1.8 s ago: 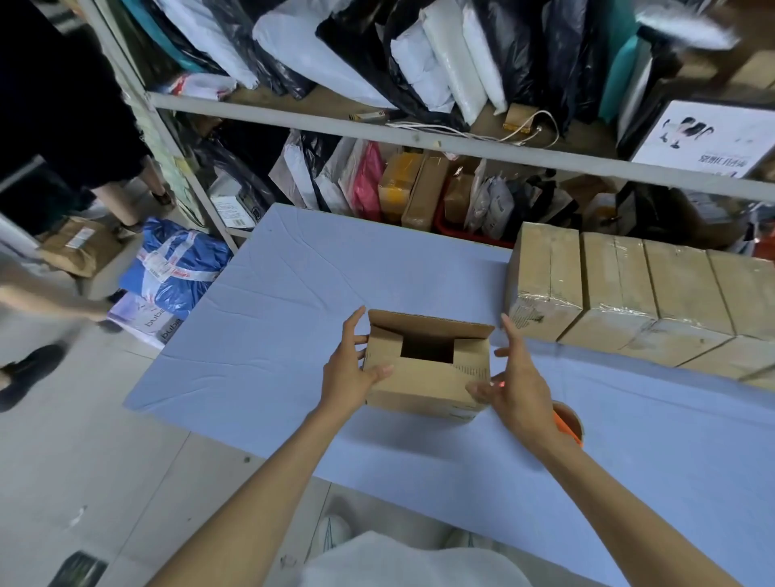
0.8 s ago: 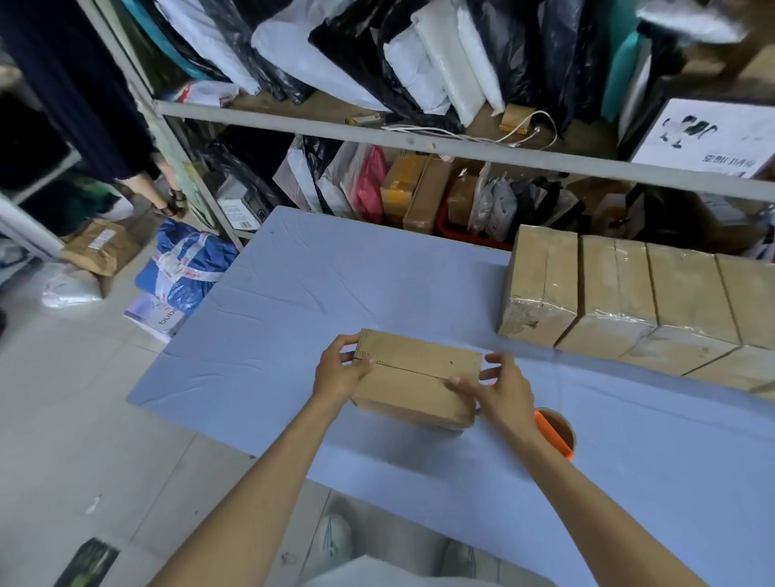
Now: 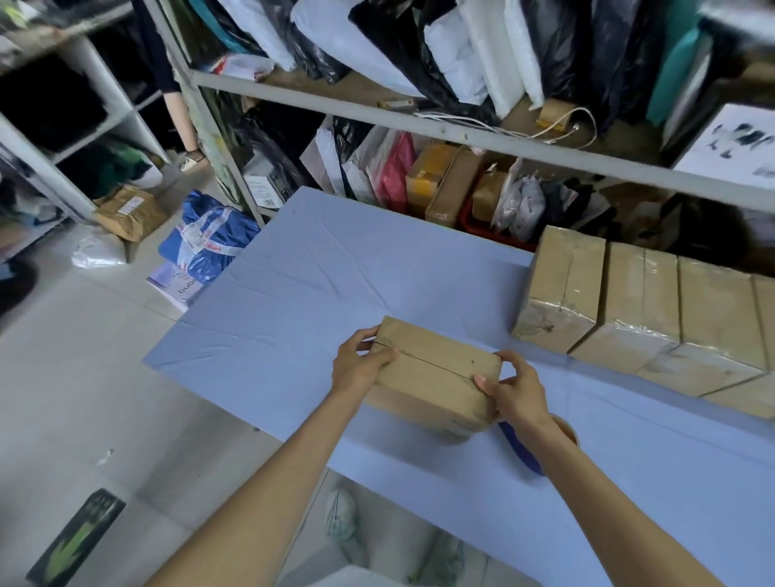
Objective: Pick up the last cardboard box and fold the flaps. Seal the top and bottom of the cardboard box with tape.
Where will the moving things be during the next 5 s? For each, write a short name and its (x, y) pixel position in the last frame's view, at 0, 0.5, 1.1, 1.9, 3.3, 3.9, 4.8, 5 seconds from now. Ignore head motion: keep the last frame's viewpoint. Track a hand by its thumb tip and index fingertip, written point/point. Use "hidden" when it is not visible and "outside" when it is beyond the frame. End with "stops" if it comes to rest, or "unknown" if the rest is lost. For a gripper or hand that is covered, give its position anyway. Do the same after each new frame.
small brown cardboard box: (434, 375) (433, 375) (423, 378) (487, 417) stops
orange and blue tape dispenser: (536, 441) (536, 441) (528, 420) (492, 355) (514, 379) (515, 387) (505, 386) (505, 387)
left hand: (398, 346)/(384, 327) (410, 334)/(397, 311) (392, 346)/(368, 337) (453, 369)/(439, 356) (411, 351)/(416, 359) (418, 370)/(418, 372) (429, 381)/(422, 365) (422, 373)/(420, 373)
right hand: (473, 375)/(488, 358) (477, 385)/(491, 376) (515, 447)/(540, 429) (485, 386)/(505, 348) (503, 404)/(527, 369) (502, 413)/(523, 372) (492, 405)/(514, 366) (491, 406)/(514, 370)

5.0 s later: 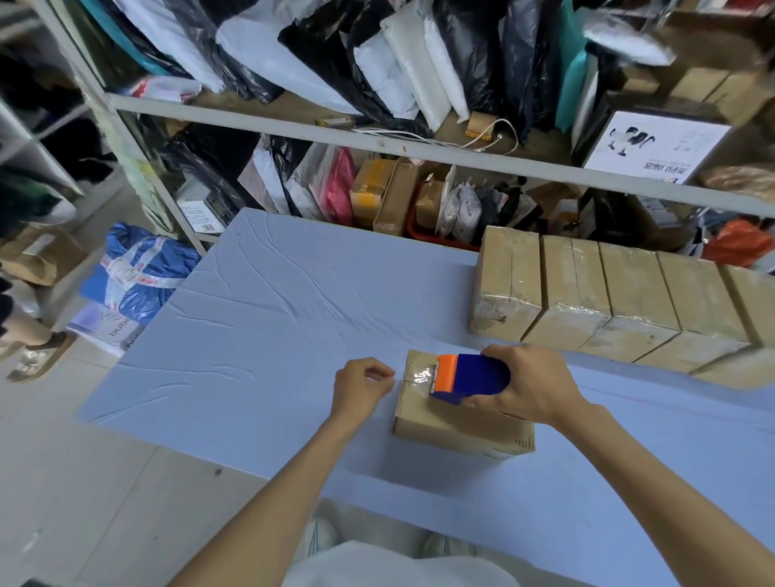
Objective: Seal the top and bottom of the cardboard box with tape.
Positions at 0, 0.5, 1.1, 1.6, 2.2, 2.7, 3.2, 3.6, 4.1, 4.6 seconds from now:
small brown cardboard box: (460, 413) (461, 413) (458, 404) (390, 394) (389, 387) stops
orange and blue tape dispenser: (475, 376) (473, 378) (527, 390) (432, 371) (530, 395) (483, 395) (472, 412) (511, 397) (514, 403) (514, 403)
left hand: (393, 378)/(391, 378) (420, 376)/(405, 387) (416, 372)/(403, 377) (362, 361)/(368, 350) (385, 375)/(398, 363) (388, 376)/(397, 366) (388, 377)/(394, 368) (385, 373)/(396, 367) (360, 363)/(336, 343) (354, 368)/(330, 339)
right hand: (463, 398)/(478, 360) (460, 393)/(461, 342) (514, 407)/(512, 350) (420, 386)/(421, 336) (523, 414)/(515, 357) (471, 407)/(472, 373) (466, 422)/(470, 401) (504, 421)/(498, 372) (439, 375)/(452, 384) (440, 390)/(451, 397)

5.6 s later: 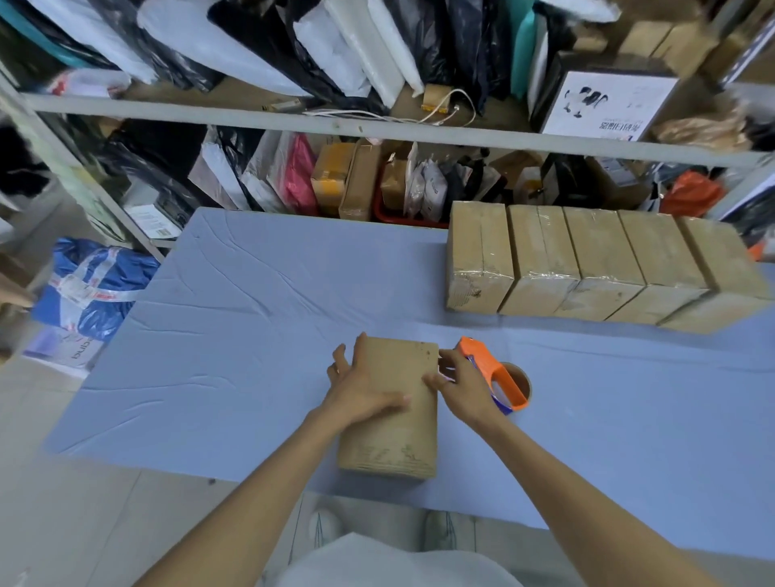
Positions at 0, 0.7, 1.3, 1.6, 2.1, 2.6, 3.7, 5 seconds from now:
small brown cardboard box: (391, 407) (395, 405) (391, 413) (391, 413) (391, 413) (399, 411) (399, 404) (420, 403)
orange and blue tape dispenser: (495, 376) (484, 346) (468, 342) (466, 343) (467, 342) (540, 348) (534, 340) (512, 334)
left hand: (411, 402)/(360, 329) (414, 369)/(374, 307) (430, 320)/(430, 330) (414, 330)/(419, 342) (409, 343)/(410, 357) (414, 336)/(411, 344) (429, 338)/(415, 340) (427, 352)/(408, 333)
right hand: (429, 375)/(435, 357) (490, 373)/(486, 350) (490, 361)/(481, 325) (458, 379)/(469, 334) (462, 367)/(460, 324) (531, 374)/(534, 333) (527, 364)/(532, 327) (502, 360)/(507, 319)

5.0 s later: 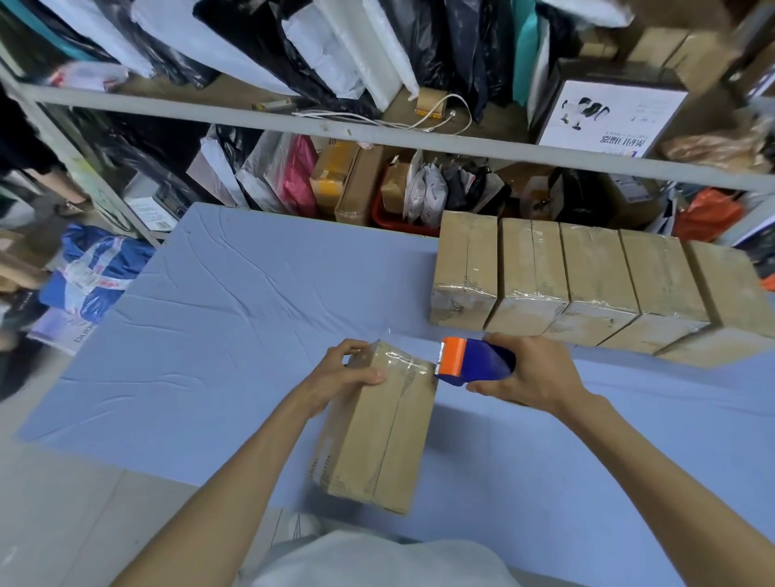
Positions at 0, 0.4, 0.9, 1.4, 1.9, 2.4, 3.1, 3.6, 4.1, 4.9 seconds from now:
small brown cardboard box: (377, 426) (355, 416) (342, 415) (345, 415) (345, 415) (346, 414) (346, 411) (350, 408) (353, 347) (365, 350)
orange and blue tape dispenser: (478, 362) (448, 356) (445, 360) (457, 374) (476, 384) (448, 379) (476, 389) (465, 404) stops
left hand: (387, 374)/(377, 349) (369, 362)/(355, 319) (398, 386)/(376, 363) (405, 383)/(385, 361) (407, 389)/(385, 365) (405, 392)/(383, 360) (386, 375)/(379, 356) (354, 334)/(345, 335) (339, 333)/(328, 326) (344, 327)/(339, 326)
right hand: (469, 387)/(480, 342) (433, 382)/(452, 337) (427, 368)/(445, 338) (441, 385)/(456, 353) (458, 398)/(473, 359) (426, 389)/(453, 370) (474, 415)/(472, 365) (402, 355)/(416, 341) (399, 340)/(401, 330) (412, 347)/(428, 321)

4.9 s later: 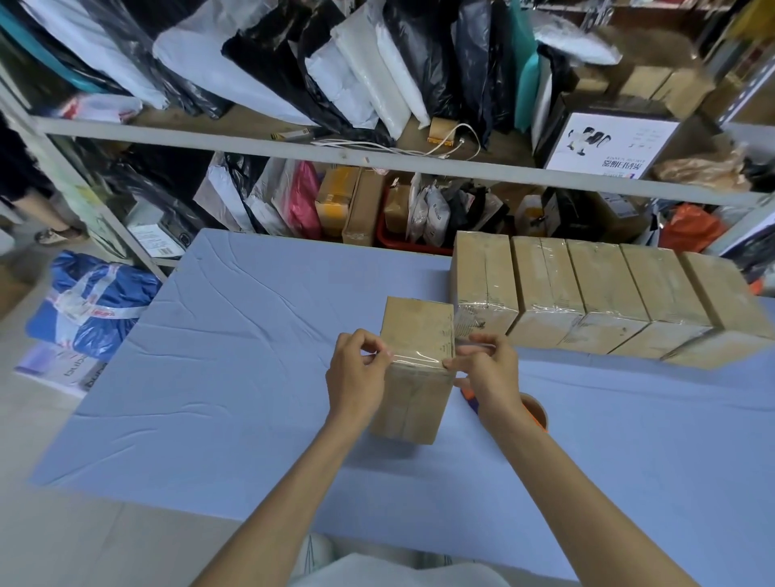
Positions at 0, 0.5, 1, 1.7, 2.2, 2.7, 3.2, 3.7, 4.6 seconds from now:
small brown cardboard box: (414, 369) (410, 366) (410, 365) (401, 400) (393, 384) (387, 389) (377, 386) (367, 386) (367, 386)
orange and blue tape dispenser: (518, 409) (518, 409) (518, 409) (518, 409) (518, 409) (503, 403) (487, 380) (468, 391) (450, 442)
left hand: (387, 347)/(384, 347) (393, 361)/(374, 353) (391, 362)/(372, 357) (388, 373)/(366, 357) (390, 409)/(352, 357) (391, 420)/(348, 374) (375, 392)/(353, 342) (412, 388)/(430, 379) (385, 421)/(395, 417)
right hand: (453, 364)/(466, 338) (428, 377)/(449, 358) (434, 378)/(440, 355) (453, 366)/(466, 367) (418, 430)/(431, 391) (493, 430)/(517, 408) (485, 404)/(495, 395) (472, 411)/(474, 382) (430, 462)/(443, 412)

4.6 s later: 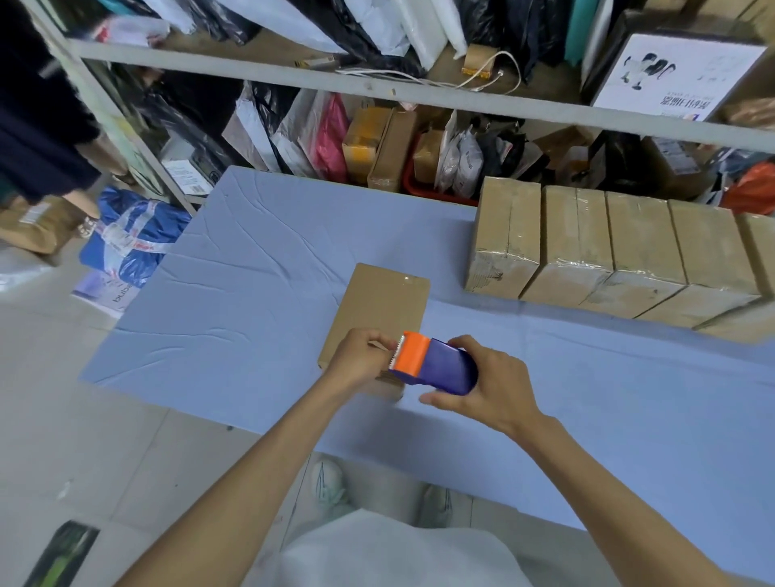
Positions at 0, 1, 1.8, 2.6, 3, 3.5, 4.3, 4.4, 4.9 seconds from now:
orange and blue tape dispenser: (436, 364) (506, 407) (494, 414) (490, 411) (492, 409) (501, 389) (382, 347) (383, 348) (432, 356)
left hand: (388, 355)/(398, 353) (383, 377)/(388, 357) (399, 376)/(367, 346) (400, 379)/(354, 335) (362, 367)/(348, 341) (422, 341)/(370, 292) (359, 356)/(354, 297) stops
right hand: (424, 393)/(444, 351) (495, 428)/(499, 394) (483, 429)/(489, 394) (480, 425)/(487, 390) (481, 428)/(485, 391) (471, 413)/(473, 358) (387, 384)/(399, 345) (390, 385)/(399, 345) (441, 396)/(440, 349)

